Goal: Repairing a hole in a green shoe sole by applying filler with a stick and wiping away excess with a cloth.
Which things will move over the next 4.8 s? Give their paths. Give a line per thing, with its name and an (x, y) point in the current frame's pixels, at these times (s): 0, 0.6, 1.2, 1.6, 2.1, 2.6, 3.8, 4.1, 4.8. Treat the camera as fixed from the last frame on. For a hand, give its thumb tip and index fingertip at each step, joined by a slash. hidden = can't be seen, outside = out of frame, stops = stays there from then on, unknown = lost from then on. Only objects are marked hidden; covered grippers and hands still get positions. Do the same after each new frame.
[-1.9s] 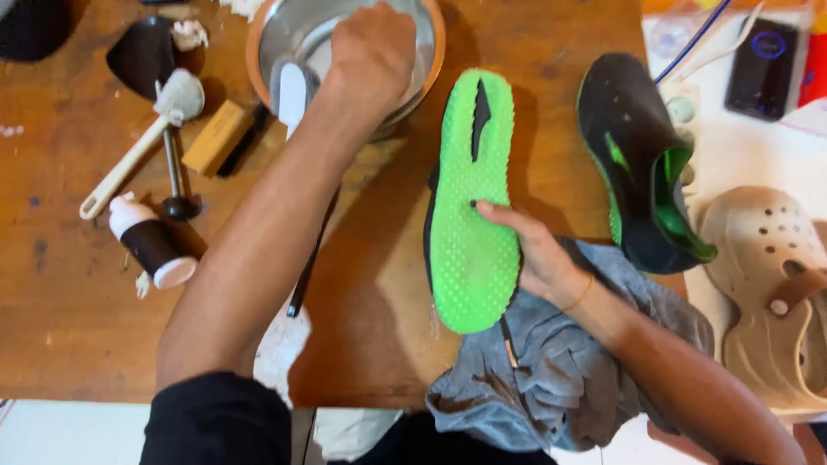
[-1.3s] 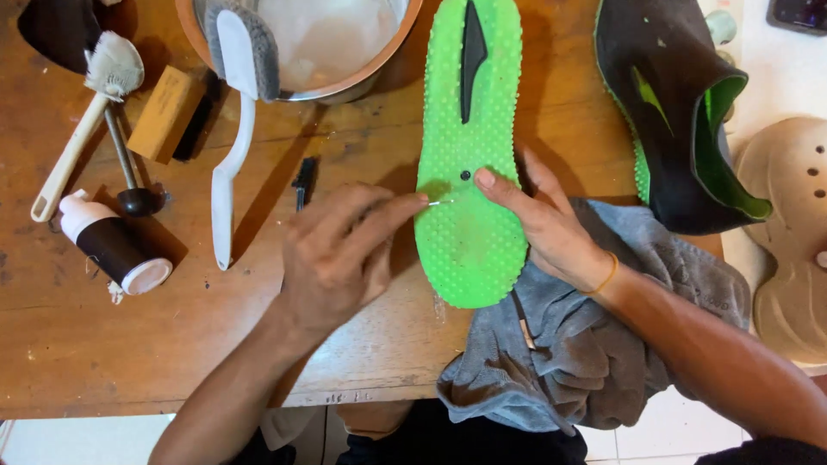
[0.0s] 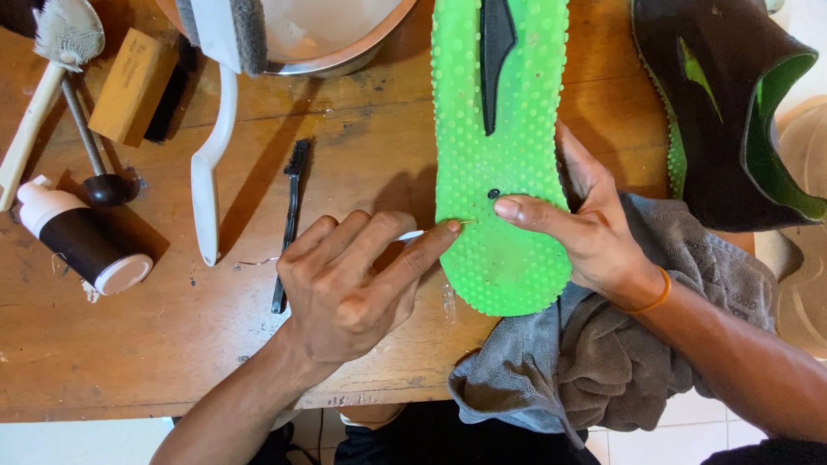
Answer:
black shoe with green sole: (499, 142) (497, 140) (496, 140) (497, 138) (496, 144) (494, 144) (463, 177) stops
thin metal pick with white handle: (364, 244) (364, 244) (365, 246) (382, 245) (397, 251) (416, 255) (291, 55) outside (369, 235)
left hand: (424, 222)/(455, 226) (412, 228)/(454, 225) (425, 233)/(454, 227) (442, 243)/(451, 229) (462, 232)/(467, 236) (453, 222)/(447, 230) (215, 69)/(207, 78) (364, 50)/(324, 80) (443, 248)/(397, 160)
right hand: (498, 201)/(503, 133) (497, 198)/(503, 120) (498, 198)/(504, 123) (496, 195)/(506, 120) (502, 194)/(515, 116) (500, 201)/(526, 119) (489, 204)/(489, 153) (489, 199)/(485, 151) unknown

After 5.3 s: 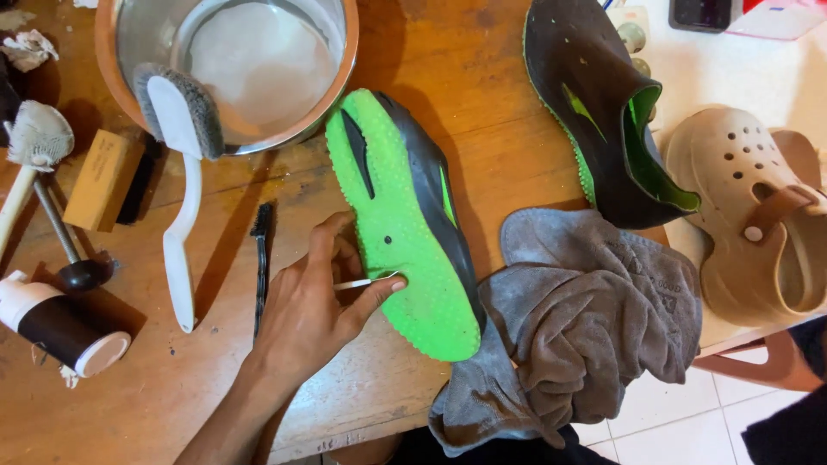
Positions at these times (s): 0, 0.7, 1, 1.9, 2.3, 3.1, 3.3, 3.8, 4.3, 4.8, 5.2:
black shoe with green sole: (406, 223) (412, 286) (380, 296) (406, 228) (460, 164) (434, 198) (433, 200) (449, 191) (441, 198) (439, 199) (447, 191)
thin metal pick with white handle: (333, 287) (300, 311) (247, 321) hidden hidden (363, 330) (369, 333) (362, 327) (355, 322) (360, 323) (349, 349)
white tissue cloth: hidden (329, 239) (314, 266) (293, 298) (358, 305) (401, 296) (402, 299) (360, 318) (396, 293) (410, 284) (384, 315)
left hand: (399, 284)/(354, 222) (344, 365)/(296, 197) (303, 284)/(302, 265) (277, 280)/(285, 258) (352, 289)/(352, 273) (376, 279)/(388, 276) (389, 274)/(390, 267) (376, 309)/(365, 285) (393, 278)/(393, 270) (392, 268)/(392, 277) (376, 302)/(373, 287)
right hand: (747, 305)/(715, 252) (421, 217)/(337, 180) (349, 290)/(333, 198) (417, 268)/(412, 203) (491, 236)/(455, 195) (447, 265)/(446, 218) (446, 270)/(444, 217) (461, 257)/(457, 208) (452, 265)/(449, 222) (447, 267)/(451, 218) (457, 255)/(453, 213)

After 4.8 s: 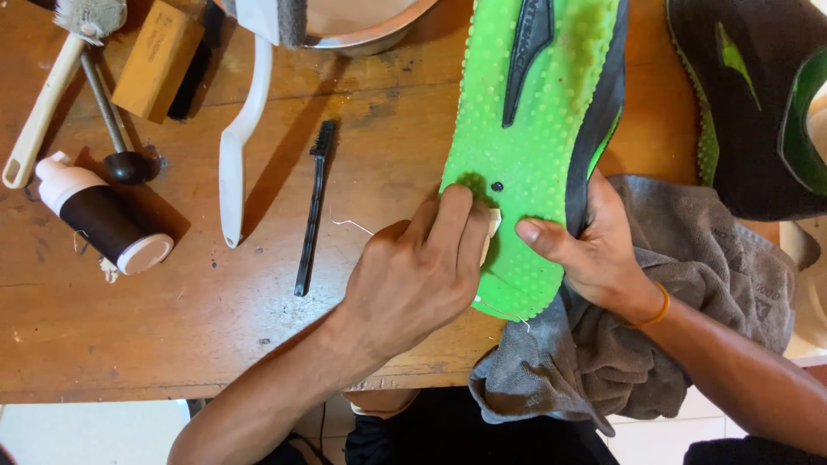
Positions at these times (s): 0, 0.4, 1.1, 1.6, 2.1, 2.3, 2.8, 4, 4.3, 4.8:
black shoe with green sole: (527, 145) (536, 137) (529, 142) (528, 138) (524, 138) (535, 136) (539, 138) (515, 156) (512, 152) (520, 153)
thin metal pick with white handle: (426, 269) (408, 295) (403, 260) (420, 278) (427, 297) (350, 255) (365, 204) (390, 72) (398, 28) (395, 144)
white tissue cloth: (486, 235) (448, 265) (486, 242) (493, 273) (484, 290) (390, 246) (370, 260) stops
left hand: (475, 213)/(471, 223) (445, 249)/(445, 231) (487, 230)/(486, 227) (487, 249)/(490, 250) (490, 279)/(496, 260) (407, 244)/(402, 234) (383, 199)/(405, 160) (320, 11)/outside (350, 69)/outside (311, 120)/(355, 24)
right hand: (526, 224)/(536, 170) (537, 213)/(537, 164) (535, 224)/(535, 171) (532, 213)/(531, 170) (535, 217)/(540, 164) (550, 213)/(523, 172) (540, 220)/(537, 170) (528, 217)/(511, 186) (529, 219)/(514, 196) (532, 222)/(511, 198)

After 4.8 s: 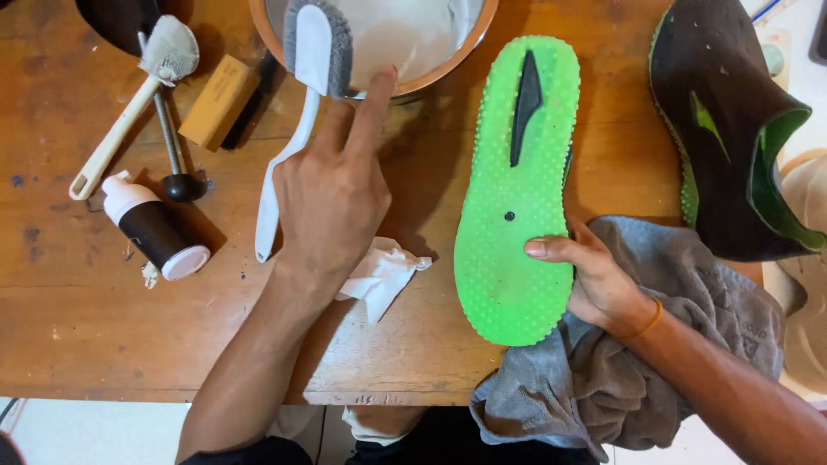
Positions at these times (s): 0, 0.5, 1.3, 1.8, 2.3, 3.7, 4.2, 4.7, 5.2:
thin metal pick with white handle: (413, 174) (406, 247) (398, 252) (408, 256) (401, 257) stops
left hand: (343, 153)/(386, 80) (437, 239)/(469, 232) (429, 248)/(468, 239) (416, 250)/(468, 236) (424, 251)/(470, 236) (427, 251)/(465, 235) (417, 261)/(467, 239) (424, 253)/(471, 239) (424, 259)/(471, 240)
right hand: (529, 250)/(511, 229) (530, 256)/(532, 215) (532, 257)/(533, 217) (526, 254)/(526, 217) (530, 256)/(528, 221) stops

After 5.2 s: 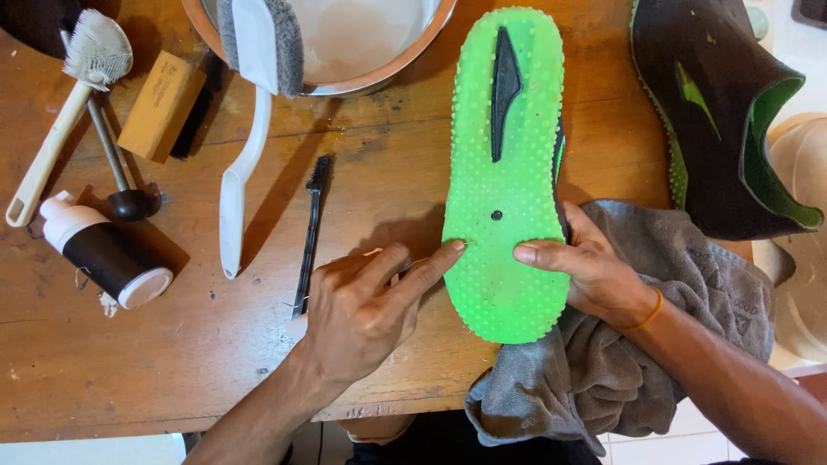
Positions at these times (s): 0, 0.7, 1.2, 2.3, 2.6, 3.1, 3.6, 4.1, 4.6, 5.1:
left hand: (408, 269)/(456, 249) (426, 260)/(457, 246) (413, 263)/(458, 247) (433, 263)/(460, 252) (432, 262)/(457, 250) (436, 263)/(457, 250) (437, 263)/(459, 251) (436, 264)/(455, 249) (427, 261)/(455, 248) (421, 260)/(455, 247)

